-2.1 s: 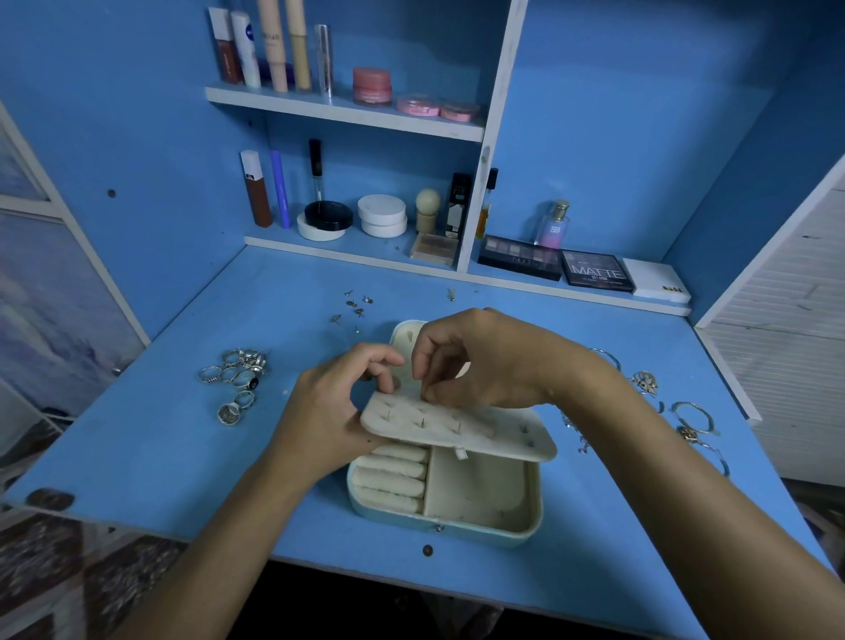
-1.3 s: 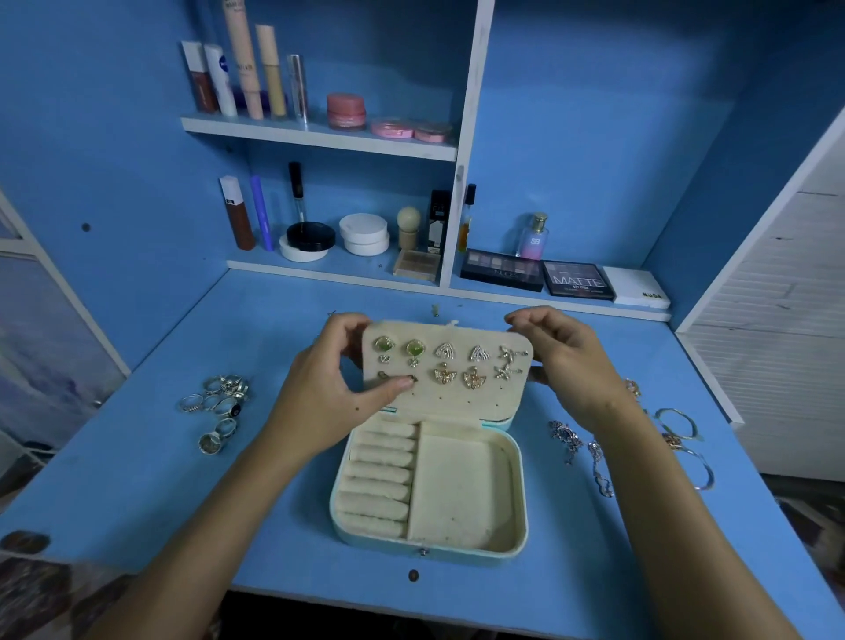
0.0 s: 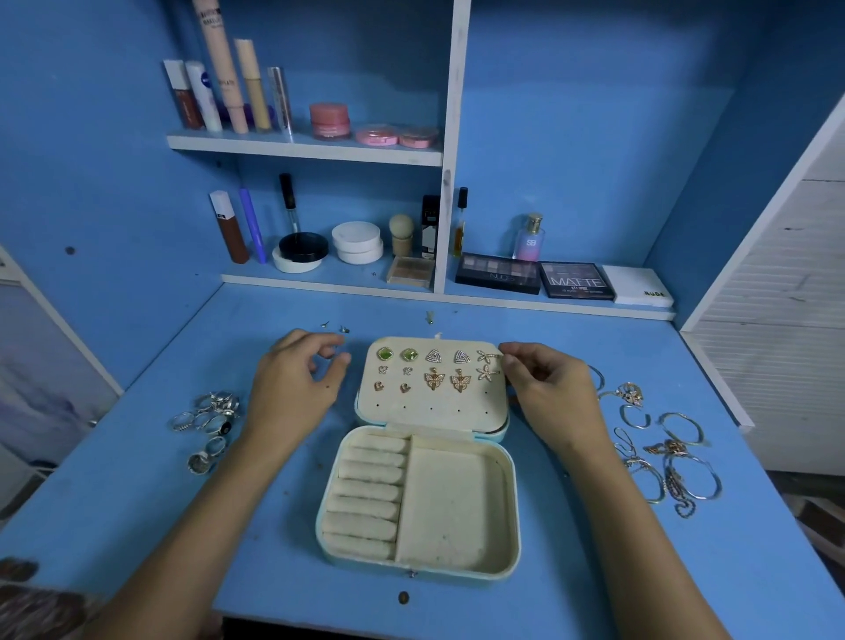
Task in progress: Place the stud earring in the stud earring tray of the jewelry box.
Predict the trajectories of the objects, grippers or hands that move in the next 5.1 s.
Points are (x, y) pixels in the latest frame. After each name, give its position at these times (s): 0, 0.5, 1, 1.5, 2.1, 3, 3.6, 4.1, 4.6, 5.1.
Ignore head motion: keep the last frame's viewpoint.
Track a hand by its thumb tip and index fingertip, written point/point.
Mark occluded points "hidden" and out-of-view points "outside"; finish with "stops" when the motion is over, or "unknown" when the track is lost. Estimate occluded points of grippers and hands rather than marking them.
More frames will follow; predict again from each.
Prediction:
small gold stud earring: hidden hidden hidden (346, 332) (388, 365) (425, 387) (434, 386) (431, 391) hidden hidden
left hand: (342, 355)/(341, 339) (309, 346)/(310, 349) (312, 346)/(320, 351) (337, 333)/(342, 336) (385, 373)/(386, 363) (423, 397)/(425, 375) (428, 397)/(433, 374) (428, 378)/(407, 321) (432, 381)/(419, 322) (427, 388)/(426, 324)
right hand: (506, 356)/(497, 350) (508, 357)/(497, 350) (510, 354)/(500, 341) (498, 349)/(494, 341) (452, 362)/(490, 328) (444, 369)/(488, 331) stops

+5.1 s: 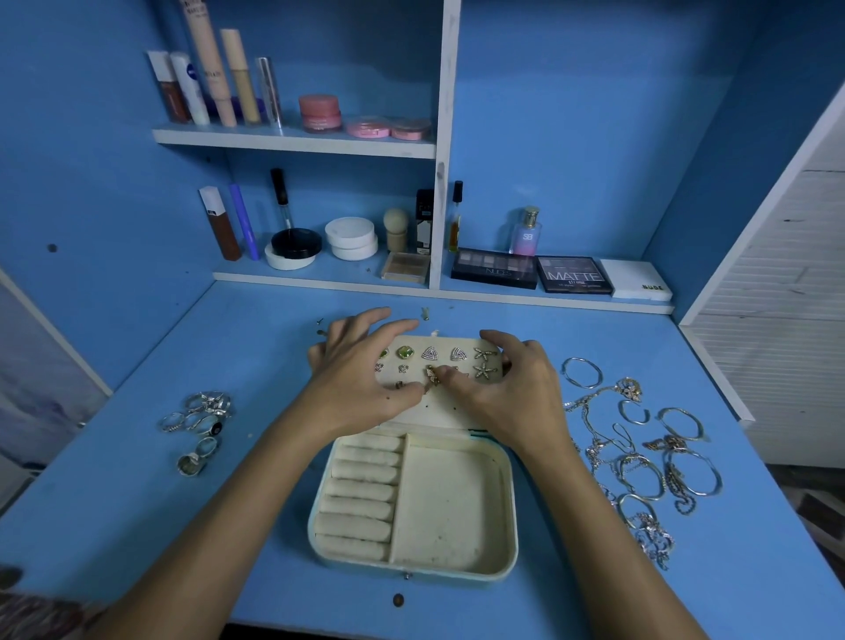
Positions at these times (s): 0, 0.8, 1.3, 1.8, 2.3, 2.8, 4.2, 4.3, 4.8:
cream stud earring tray: (430, 383) (432, 382) (433, 385) (433, 385) (434, 385) (433, 385) (436, 446) (438, 447) (438, 456)
left hand: (422, 385)/(420, 321) (428, 383)/(411, 334) (426, 383)/(410, 338) (426, 383)/(411, 338) (426, 384)/(411, 340) (425, 384)/(410, 337) (371, 410)/(372, 436) (362, 419)/(378, 442) (346, 437)/(370, 455)
right hand: (443, 364)/(484, 325) (465, 340)/(478, 335) (464, 306)/(460, 315) (438, 304)/(433, 299) (438, 302)/(431, 307) (456, 301)/(458, 307) (463, 369)/(466, 382) (456, 376)/(459, 389) (438, 397)/(440, 406)

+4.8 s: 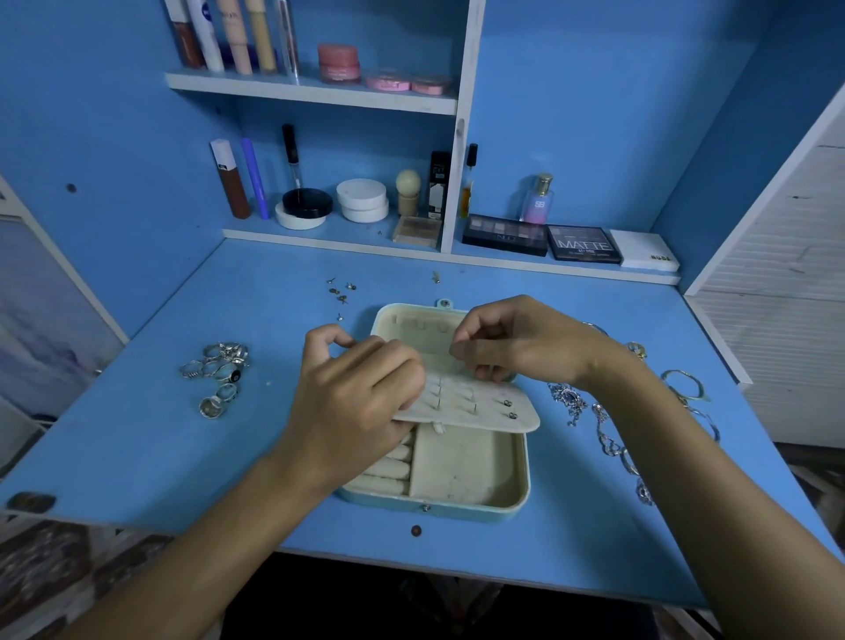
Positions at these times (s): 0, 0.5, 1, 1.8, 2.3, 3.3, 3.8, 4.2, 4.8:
cream stud earring tray: (456, 402) (456, 403) (454, 403) (455, 405) (455, 405) (455, 406) (454, 408) (455, 394) (449, 331)
left hand: (369, 381)/(394, 395) (374, 385)/(395, 396) (372, 383)/(397, 392) (369, 383)/(394, 394) (368, 386)/(395, 394) (367, 381)/(393, 394) (369, 376)/(391, 396) (393, 364)/(395, 385) (448, 349)/(419, 283)
right hand: (456, 349)/(457, 358) (439, 368)/(439, 372) (435, 372)/(435, 375) (437, 373)/(437, 378) (435, 379)/(435, 384) (443, 370)/(434, 381) (439, 371)/(432, 385) (460, 335)/(438, 342) (532, 300)/(501, 304)

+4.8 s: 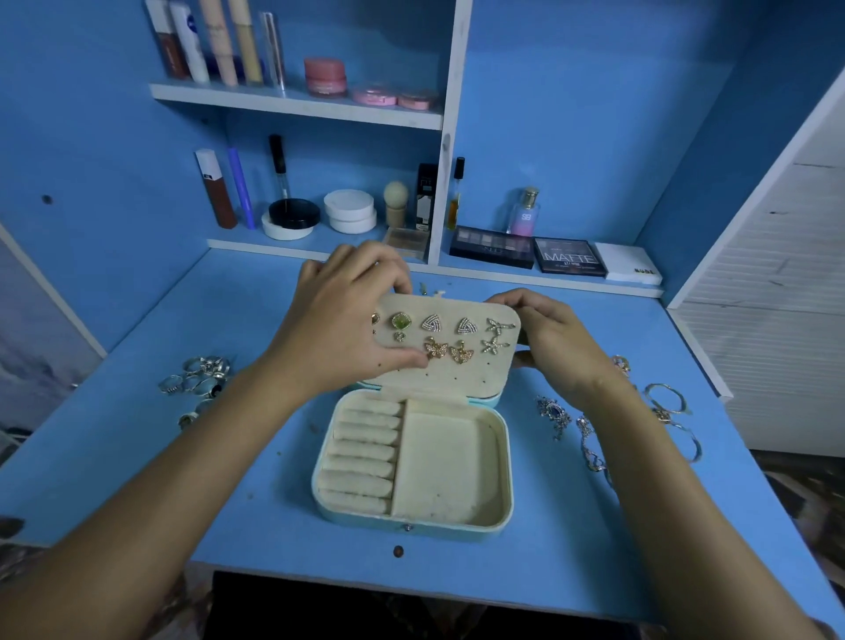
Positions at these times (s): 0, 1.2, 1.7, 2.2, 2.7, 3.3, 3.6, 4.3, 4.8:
small gold stud earring: (328, 308) (328, 308) (328, 308) (328, 308) (328, 308) (326, 302) (354, 271) (481, 282) (518, 311)
left hand: (431, 364)/(402, 298) (364, 323)/(374, 311) (364, 326)/(375, 313) (370, 323)/(376, 311) (375, 325)/(378, 315) (376, 327)/(377, 318) (375, 325)/(377, 313) (377, 322)/(376, 306) (377, 313)/(376, 303)
right hand: (516, 314)/(486, 319) (512, 338)/(485, 322) (499, 305)/(479, 299) (382, 275)/(375, 276) (329, 295)/(323, 296) (323, 294)/(319, 295) (351, 266)/(351, 270) (488, 277)/(482, 272) (529, 309)/(525, 299)

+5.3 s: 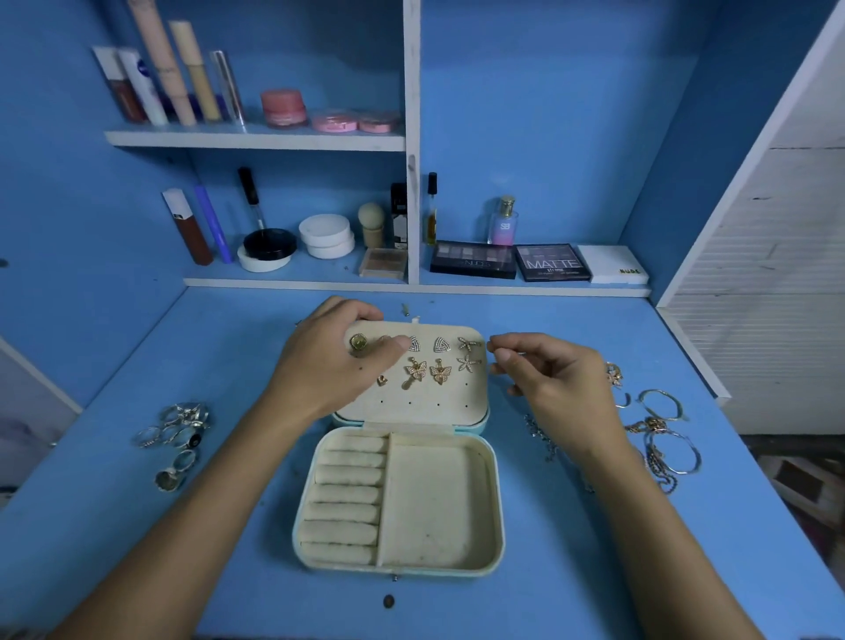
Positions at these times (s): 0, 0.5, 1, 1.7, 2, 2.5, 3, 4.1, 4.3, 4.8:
small gold stud earring: (490, 346) (470, 378) (449, 390) (445, 386) (444, 386) (442, 386) (441, 383) hidden hidden hidden
left hand: (406, 338)/(385, 320) (437, 365)/(396, 320) (442, 363)/(394, 321) (441, 363)/(393, 320) (441, 363)/(392, 318) (442, 363)/(393, 318) (443, 365)/(390, 318) (394, 295)/(388, 314) (388, 297)/(392, 298) (398, 299)/(407, 293)
right hand: (500, 353)/(491, 345) (468, 383)/(470, 379) (447, 393)/(471, 385) (445, 390)/(466, 380) (443, 390)/(462, 380) (441, 390)/(466, 380) (442, 383)/(470, 375) (431, 380)/(468, 334) stops

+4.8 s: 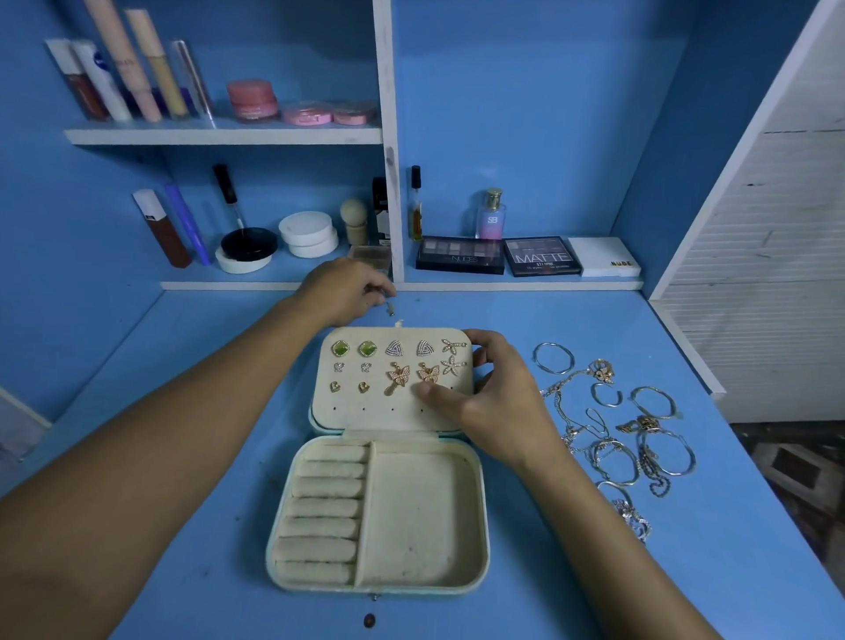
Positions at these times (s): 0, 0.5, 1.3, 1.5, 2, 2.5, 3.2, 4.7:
cream stud earring tray: (393, 379) (393, 379) (393, 378) (392, 377) (388, 382) (381, 451) (380, 459) (379, 462)
left hand: (383, 298)/(392, 292) (388, 298)/(393, 299) (357, 292)/(369, 287) (352, 284)/(362, 279) (352, 278)/(356, 275) (374, 315)/(374, 313) (412, 410)/(419, 409) (427, 443)/(429, 447)
right hand: (416, 386)/(453, 337) (418, 386)/(454, 338) (418, 384)/(455, 334) (415, 384)/(456, 330) (417, 401)/(461, 362) (451, 445)/(468, 436) (458, 453)/(466, 444) (446, 453)/(466, 443)

